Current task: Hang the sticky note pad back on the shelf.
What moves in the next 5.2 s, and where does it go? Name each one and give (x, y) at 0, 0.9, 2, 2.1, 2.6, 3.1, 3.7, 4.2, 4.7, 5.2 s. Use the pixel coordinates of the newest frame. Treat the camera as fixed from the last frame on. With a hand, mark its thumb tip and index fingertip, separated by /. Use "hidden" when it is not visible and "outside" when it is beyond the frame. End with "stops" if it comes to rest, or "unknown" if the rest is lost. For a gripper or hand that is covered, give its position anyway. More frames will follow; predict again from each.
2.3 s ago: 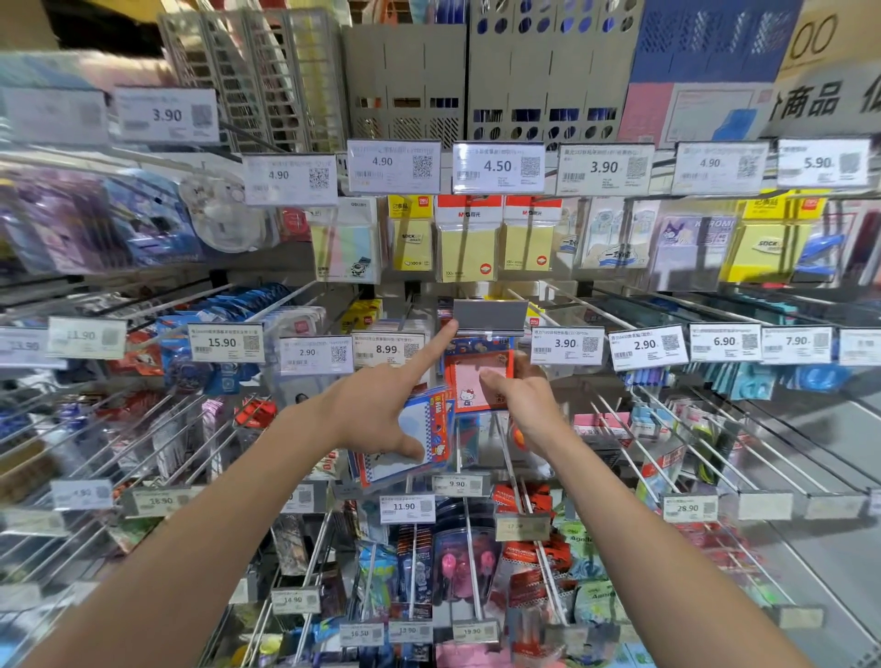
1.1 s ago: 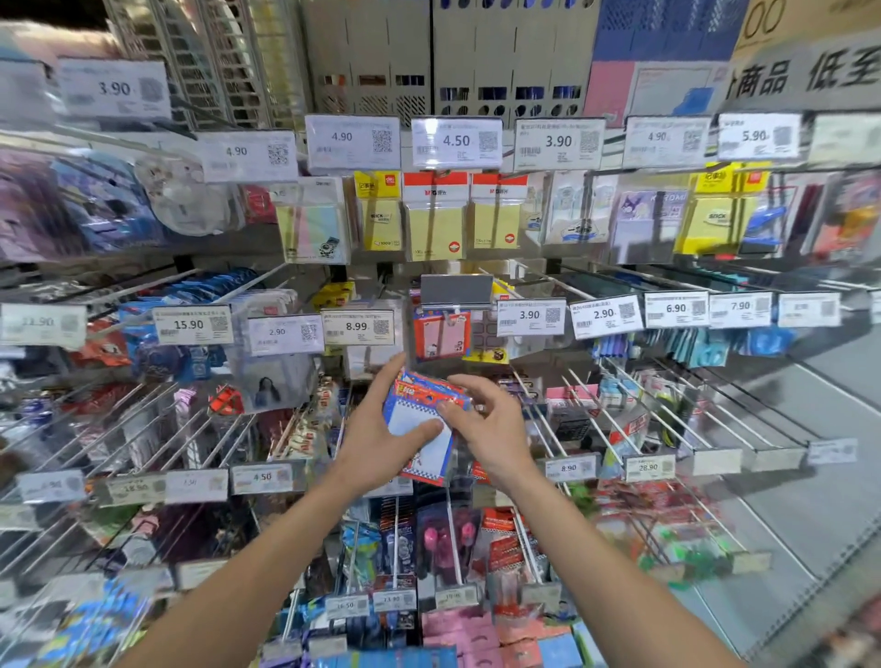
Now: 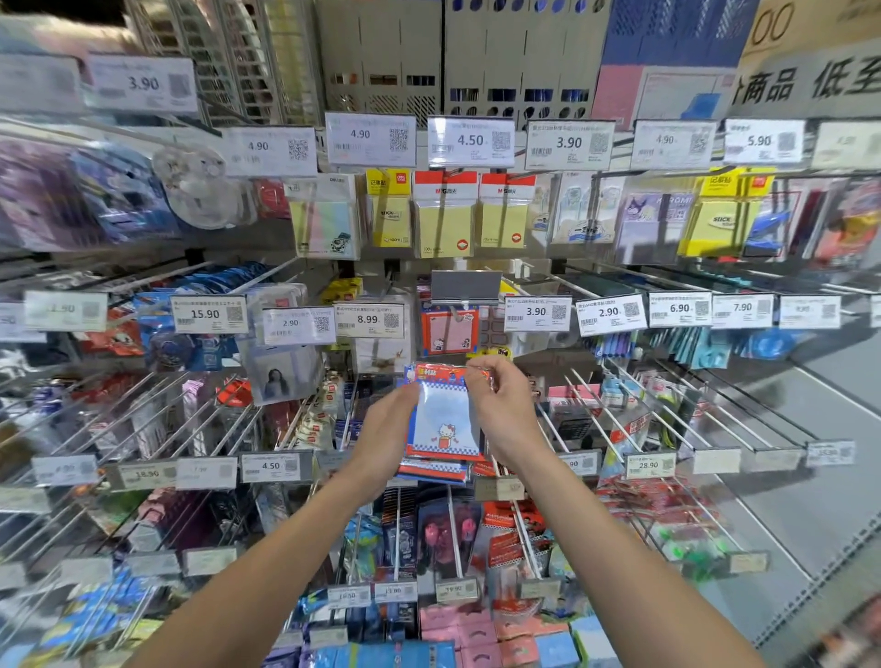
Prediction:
blue Hello Kitty sticky note pad: (445, 412) (440, 414) (452, 357) (453, 354) (458, 350) (457, 348) (446, 335) stops
blue Hello Kitty sticky note pad: (435, 467) (438, 467) (417, 423) (415, 422) (414, 416) (418, 406) (395, 399) (404, 407) (439, 418) (441, 414)
left hand: (418, 383)/(439, 396) (434, 397)/(442, 384) (420, 402)/(410, 402) (419, 401)/(408, 400) (416, 395)/(406, 392) (409, 391)/(408, 383) (384, 391)/(384, 382) (412, 394)/(371, 352) (403, 408)/(367, 365) (409, 392)/(427, 404)
right hand: (474, 366)/(470, 365) (447, 376)/(461, 368) (460, 363)/(476, 345) (459, 361)/(472, 345) (461, 348)/(468, 344) (461, 351)/(468, 371) (462, 344)/(476, 319) (409, 391)/(439, 391) (443, 409)/(441, 398) (445, 398)/(449, 389)

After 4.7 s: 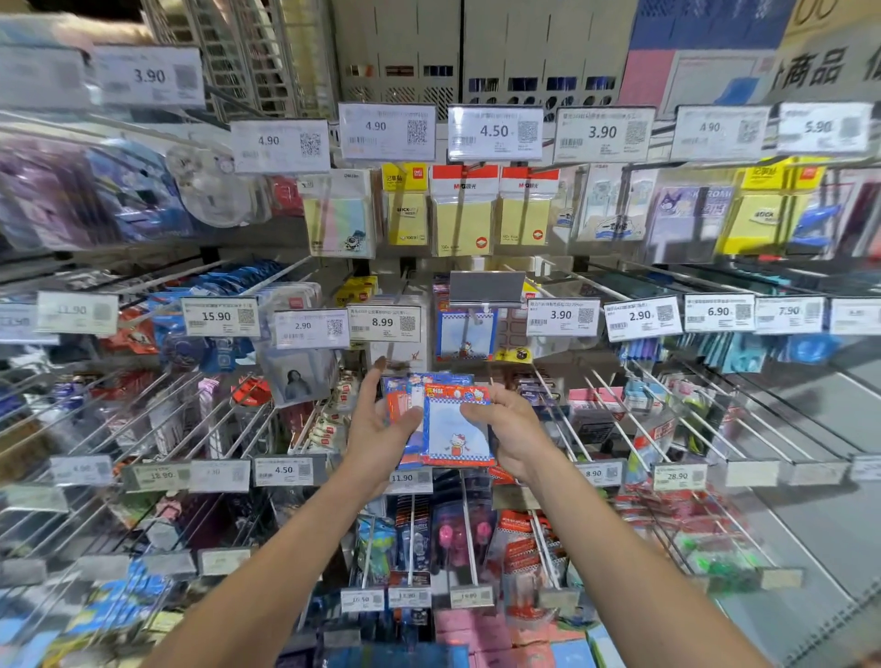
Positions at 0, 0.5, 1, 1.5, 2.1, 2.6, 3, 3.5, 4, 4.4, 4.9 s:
blue Hello Kitty sticky note pad: (457, 424) (458, 421) (457, 434) (456, 429) (478, 364) (475, 356) (471, 350) (465, 339) (467, 332) stops
pink sticky note pad with red border and blue header: (403, 410) hidden hidden hidden (448, 418) (455, 413) (446, 407) (415, 411) (439, 442) (457, 436) (464, 437)
left hand: (419, 413)/(382, 368) (425, 397)/(444, 410) (442, 420)/(454, 405) (448, 409)/(454, 403) (444, 376)/(451, 386) (443, 373)/(444, 396) (438, 375)/(441, 389) (402, 411)/(404, 395) (422, 436)/(408, 406) (449, 422)/(455, 424) (458, 431)/(464, 427)
right hand: (461, 415)/(459, 402) (463, 403)/(467, 394) (466, 393)/(464, 397) (465, 389)/(465, 403) (486, 373)/(486, 358) (483, 357)/(478, 352) (469, 347)/(478, 360) (476, 332)/(498, 319) (441, 413)/(438, 408) (458, 405)/(460, 409) (470, 404)/(470, 409)

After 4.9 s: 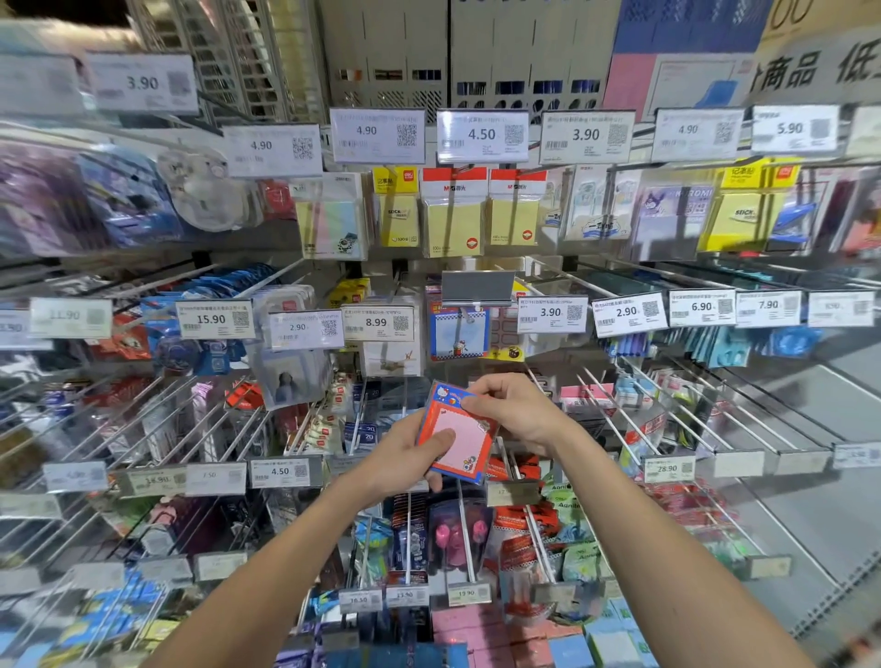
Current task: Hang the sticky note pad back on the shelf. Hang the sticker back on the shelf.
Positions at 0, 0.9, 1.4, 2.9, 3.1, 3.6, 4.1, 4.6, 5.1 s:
pink sticky note pad with red border and blue header: (458, 434) (468, 356) (463, 346) (465, 344) (465, 344) (465, 344) hidden hidden hidden
hinged 6.99 price tag holder: (476, 287) (476, 287) (476, 287) (479, 320) (481, 320) (481, 320) hidden hidden hidden
left hand: (452, 429)/(458, 424) (459, 352)/(467, 349) (451, 344)/(456, 342) (448, 413)/(428, 397) (444, 436)/(418, 413) outside unknown
right hand: (463, 402)/(464, 406) (480, 354)/(468, 350) (469, 345)/(471, 346) (487, 375)/(496, 343) (485, 403)/(485, 366) outside/(356, 606) unknown

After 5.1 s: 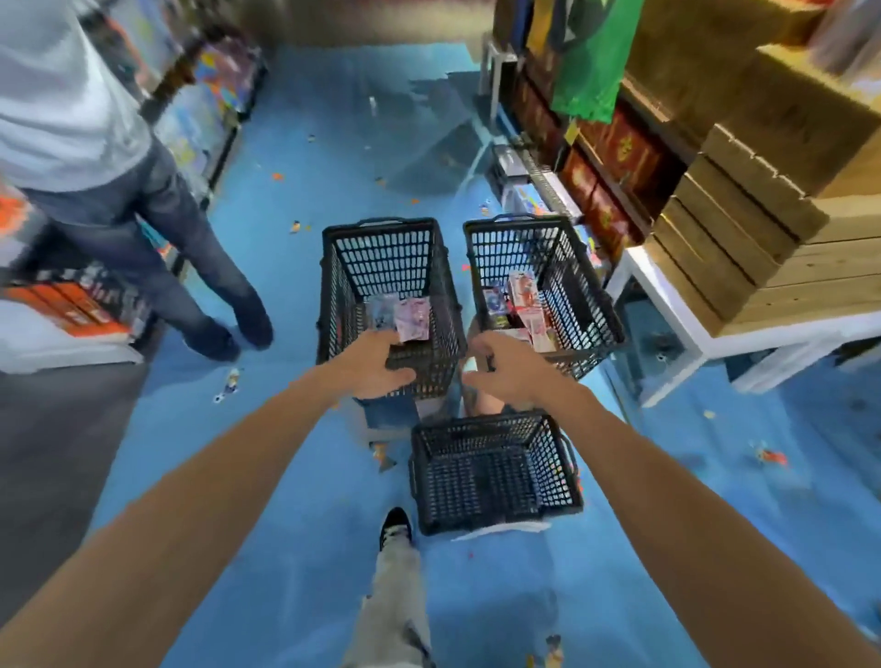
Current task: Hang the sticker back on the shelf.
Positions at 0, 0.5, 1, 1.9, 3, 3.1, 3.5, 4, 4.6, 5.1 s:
purple compass in cartoon blister pack: (412, 318) (412, 318) (407, 314) (411, 319) (402, 303) (404, 305) (454, 335) (616, 448) outside hidden
left hand: (412, 374)/(398, 359) (395, 292)/(388, 293) (397, 323)/(401, 321) (396, 331)/(403, 320) (395, 290)/(402, 299) (398, 290)/(407, 303) (447, 328)/(455, 335) (628, 445)/(629, 472) outside unknown
right hand: (461, 374)/(474, 346) (409, 286)/(430, 287) (399, 322)/(417, 326) (403, 327)/(422, 324) (392, 297)/(391, 302) (398, 297)/(393, 299) (446, 335)/(456, 327) (611, 465)/(612, 448) outside unknown

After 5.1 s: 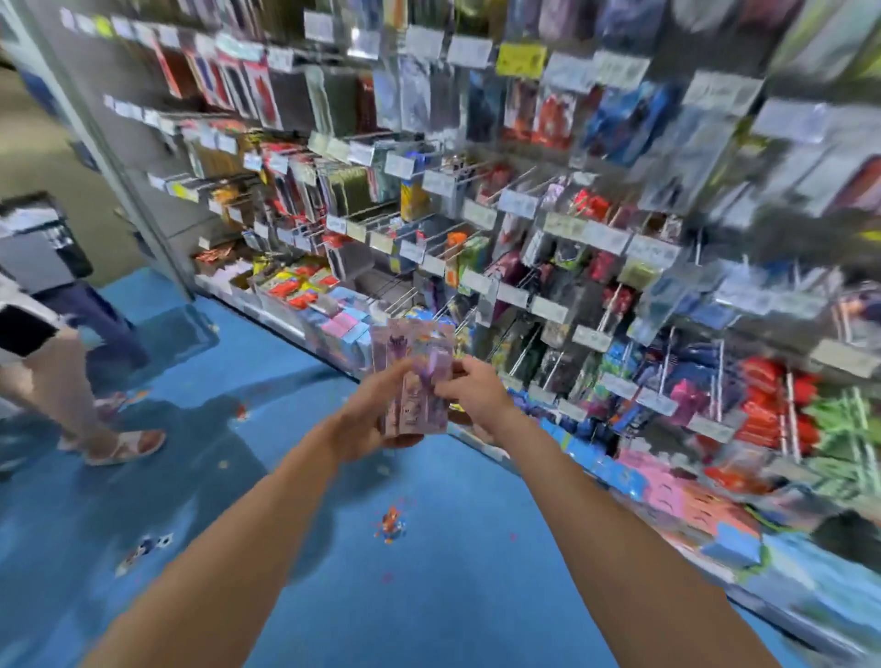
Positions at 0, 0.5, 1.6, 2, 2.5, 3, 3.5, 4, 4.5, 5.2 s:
purple compass in cartoon blister pack: (425, 377) (490, 154) outside outside hidden hidden hidden hidden hidden hidden
pink compass in cartoon blister pack: (394, 377) (461, 144) (478, 14) (472, 4) outside outside outside hidden hidden hidden
purple compass in rainbow pony blister pack: hidden (442, 133) outside outside outside outside outside outside outside outside
left hand: (421, 360)/(432, 389) (477, 124)/(487, 161) outside/(495, 27) outside/(480, 12) outside outside outside outside (538, 0)/outside (501, 35)/(510, 23)
right hand: (440, 398)/(434, 385) (480, 163)/(495, 160) outside outside outside outside outside outside outside (540, 14)/(558, 13)

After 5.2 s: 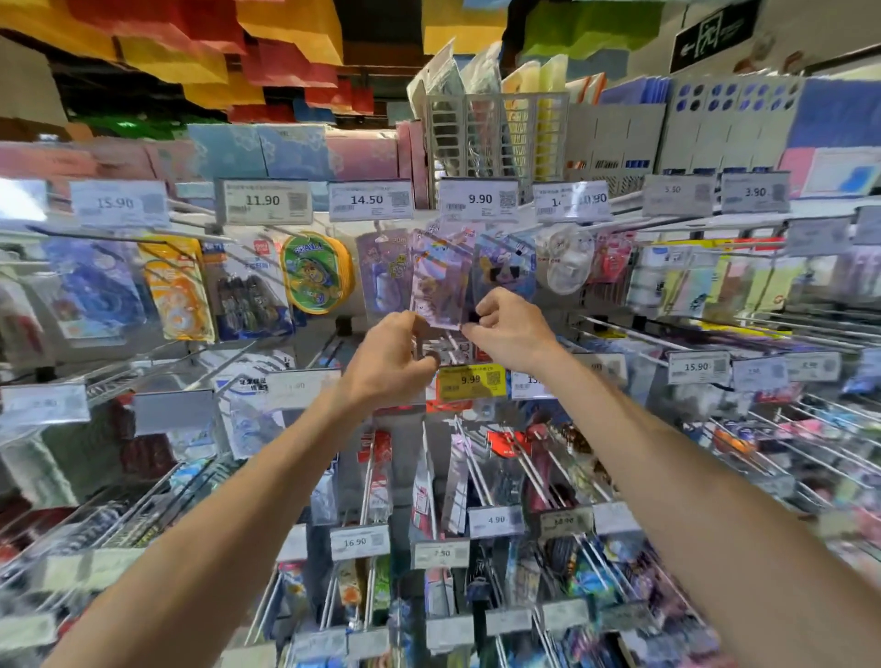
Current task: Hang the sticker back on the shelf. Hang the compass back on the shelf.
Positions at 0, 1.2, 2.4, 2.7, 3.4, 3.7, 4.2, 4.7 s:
left hand: (430, 358)/(425, 337) outside unknown
right hand: (465, 325)/(478, 317) outside unknown

